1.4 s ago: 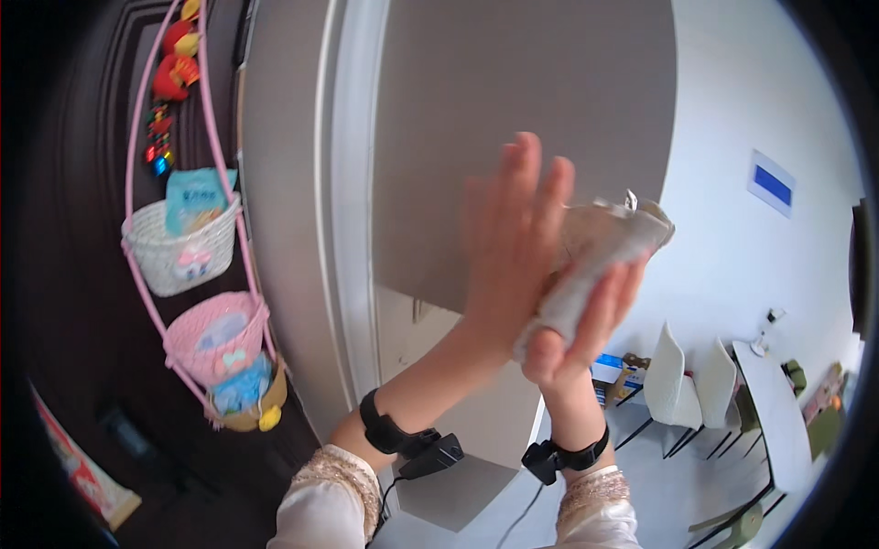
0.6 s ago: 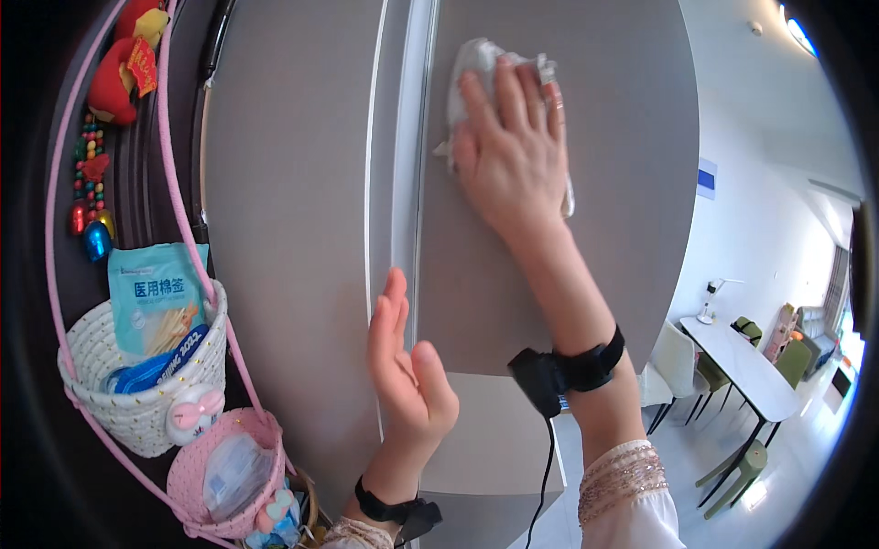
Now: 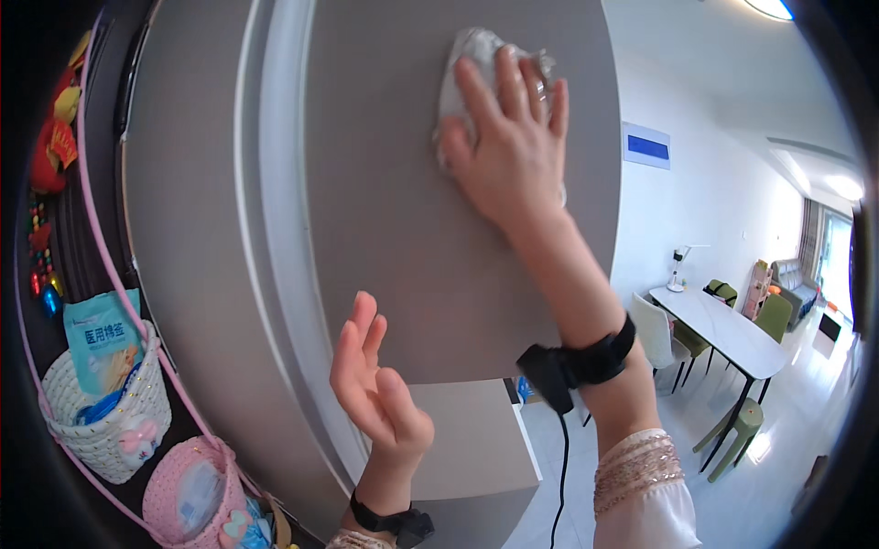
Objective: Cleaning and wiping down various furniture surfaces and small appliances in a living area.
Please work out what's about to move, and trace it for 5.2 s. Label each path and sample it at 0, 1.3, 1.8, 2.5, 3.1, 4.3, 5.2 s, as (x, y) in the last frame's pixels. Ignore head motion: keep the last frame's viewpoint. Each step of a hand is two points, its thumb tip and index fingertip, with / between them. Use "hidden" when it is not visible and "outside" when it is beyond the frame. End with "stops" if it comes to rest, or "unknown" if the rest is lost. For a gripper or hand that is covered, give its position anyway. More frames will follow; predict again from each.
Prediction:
white cleaning cloth: (492, 89) (364, 309) (554, 301) (407, 291) (270, 372) (423, 458) (371, 481)
left hand: (381, 374)/(345, 319) (330, 393)/(304, 348) (428, 394)/(420, 355) (312, 484)/(268, 449) (241, 512)/(205, 452) (348, 538)/(314, 471) (331, 519)/(326, 475)
right hand: (454, 126)/(461, 67) (345, 354)/(329, 314) (520, 337)/(536, 296) (416, 332)/(392, 289) (246, 412)/(222, 376) (411, 460)/(401, 447) (363, 488)/(372, 464)

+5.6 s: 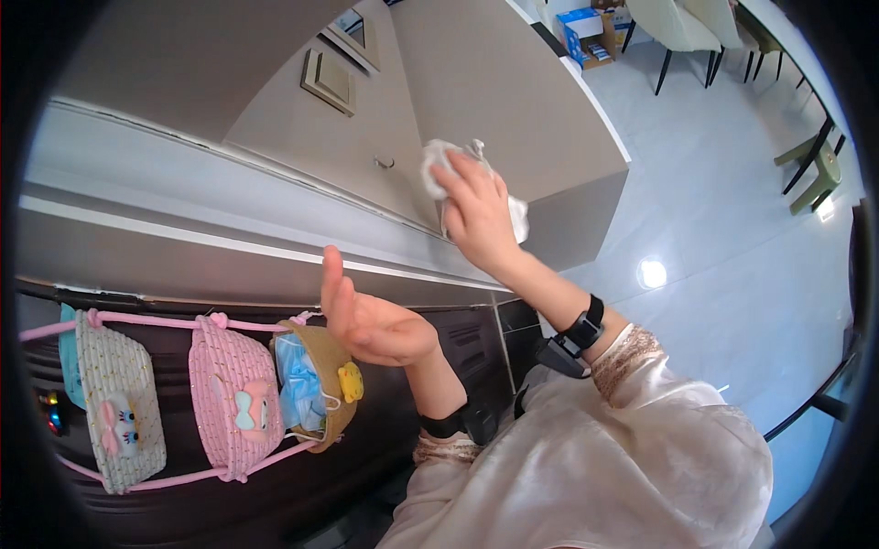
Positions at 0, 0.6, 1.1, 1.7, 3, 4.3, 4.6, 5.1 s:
white cleaning cloth: (470, 181) (533, 157) (557, 147) (504, 150) (554, 152) (466, 23) (493, 56) (446, 28)
left hand: (352, 334)/(345, 275) (482, 170)/(476, 157) (502, 153)/(492, 145) (489, 163)/(478, 160) (601, 145)/(594, 163) (530, 38)/(516, 42) (523, 39)/(509, 44) (503, 40)/(486, 42)
right hand: (452, 202)/(439, 169) (512, 179)/(499, 160) (553, 174)/(533, 154) (504, 191)/(477, 187) (578, 174)/(549, 177) (478, 33)/(457, 30) (506, 65)/(481, 68) (446, 36)/(427, 39)

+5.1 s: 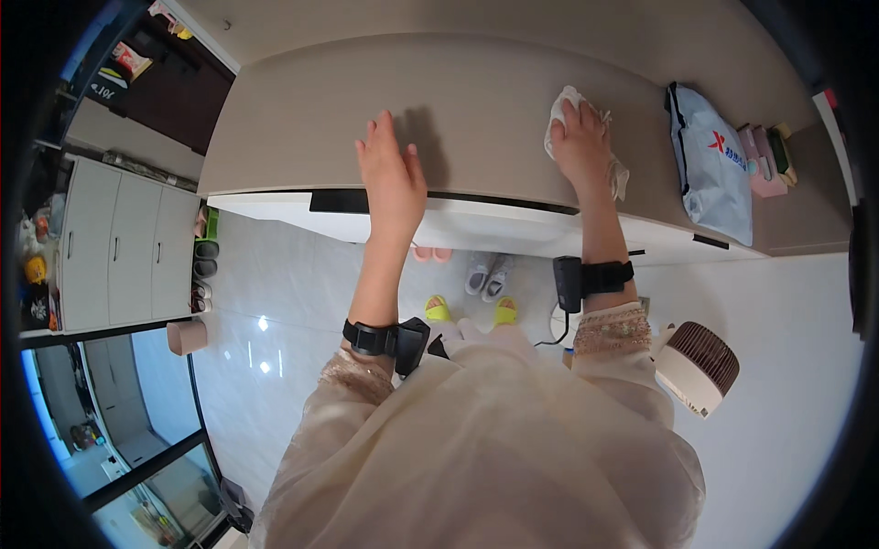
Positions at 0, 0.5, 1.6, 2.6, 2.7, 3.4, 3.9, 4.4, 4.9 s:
white cleaning cloth: (582, 135) (481, 89) (644, 169) (650, 214) (657, 235) (724, 228) (729, 215) (743, 233) (724, 232)
left hand: (411, 148)/(391, 115) (434, 100)/(444, 77) (532, 136)/(537, 116) (644, 213)/(655, 196) (673, 231)/(685, 216) (679, 207)/(673, 178) (694, 216)/(695, 190) (699, 217)/(698, 192) (708, 234)/(718, 209)
right hand: (555, 123)/(567, 102) (440, 95)/(444, 67) (618, 157)/(630, 135) (614, 220)/(630, 201) (623, 222)/(638, 204) (722, 216)/(729, 207) (726, 188)/(731, 181) (735, 216)/(744, 216) (719, 225)/(736, 241)

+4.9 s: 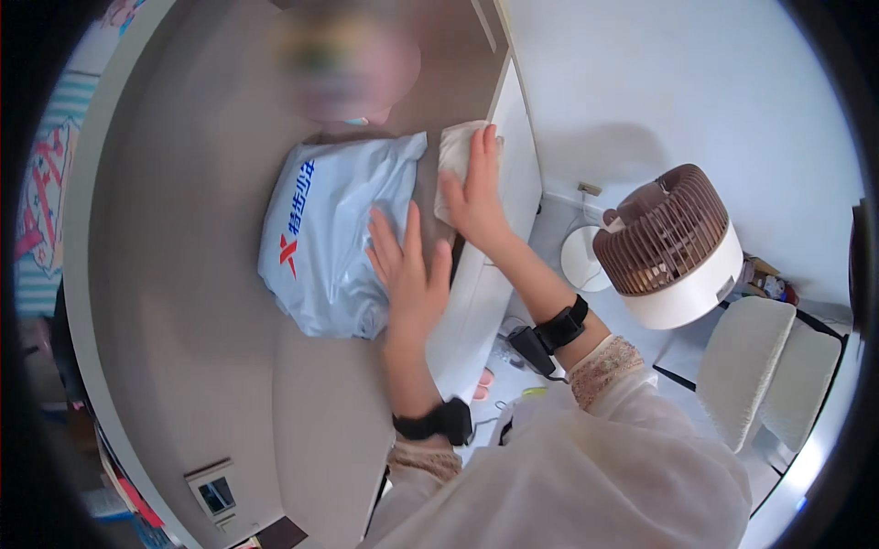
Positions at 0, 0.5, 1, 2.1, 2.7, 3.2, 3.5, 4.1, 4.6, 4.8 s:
white cleaning cloth: (460, 162) (504, 92) (479, 204) (465, 244) (405, 392) (444, 322) (479, 252) (461, 298) (443, 366) (435, 402)
left hand: (444, 246)/(411, 207) (470, 291)/(454, 254) (449, 283)/(444, 260) (435, 357)/(417, 323) (396, 451)/(375, 428) (425, 425)/(408, 399) (420, 415)/(411, 389) (407, 441)/(399, 416) (355, 508)/(341, 490) (356, 513)/(341, 496)
right hand: (447, 175)/(477, 131) (498, 103)/(509, 83) (474, 210)/(486, 176) (454, 246)/(470, 213) (395, 407)/(409, 374) (434, 332)/(451, 297) (470, 258)/(486, 231) (455, 307)/(471, 281) (450, 377)/(444, 359) (438, 407)/(433, 389)

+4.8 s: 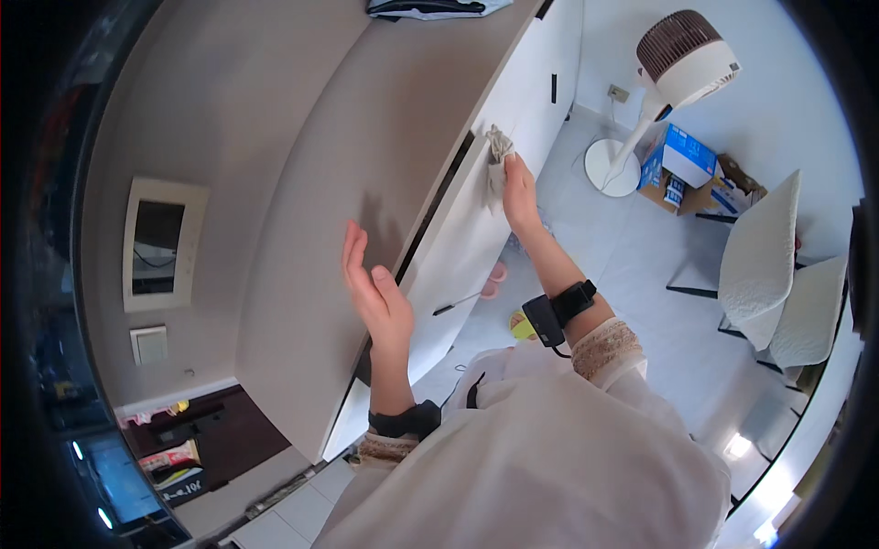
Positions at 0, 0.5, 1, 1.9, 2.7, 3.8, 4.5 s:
white cleaning cloth: (499, 162) (460, 196) (417, 261) (431, 266) (371, 374) (371, 448) (354, 409)
left hand: (376, 264)/(360, 233) (369, 322)/(358, 298) (389, 318)/(386, 308) (378, 395)/(374, 380) (348, 455)/(348, 441) (339, 486)/(336, 472) (352, 445)/(348, 437)
right hand: (507, 157)/(495, 154) (450, 229)/(443, 210) (431, 279)/(415, 267) (429, 262)/(422, 246) (376, 387)/(364, 374) (361, 430)/(355, 436) (361, 413)/(345, 409)

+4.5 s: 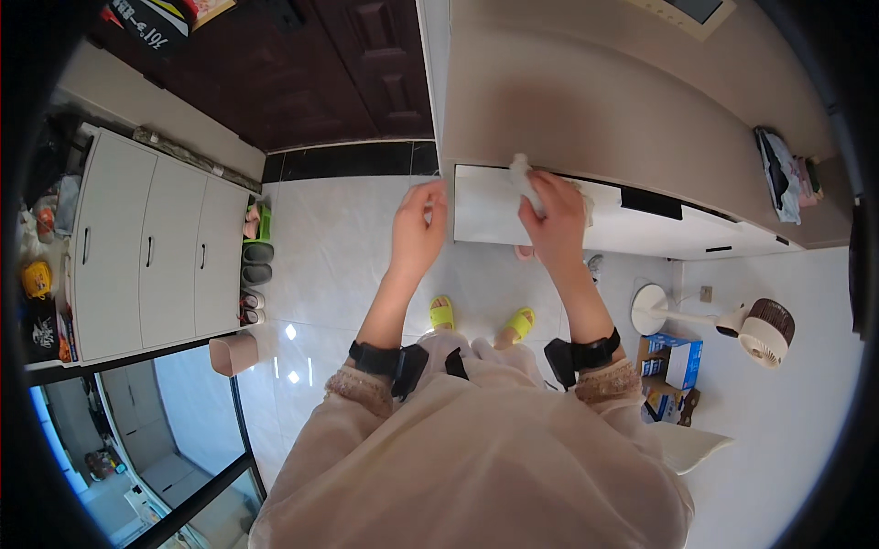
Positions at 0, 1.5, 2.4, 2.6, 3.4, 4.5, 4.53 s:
white cleaning cloth: (538, 189) (483, 182) (621, 210) (632, 205) (712, 229) (658, 254) (650, 254)
left hand: (445, 199)/(447, 190) (427, 185)/(440, 179) (579, 189)/(590, 193) (586, 188)/(597, 193) (660, 213)/(668, 208) (659, 229)/(655, 228) (652, 221)/(648, 222)
right hand: (530, 198)/(535, 179) (463, 199)/(461, 184) (600, 213)/(602, 203) (621, 215)/(625, 206) (705, 232)/(712, 221) (677, 247)/(670, 222) (673, 246)/(663, 222)

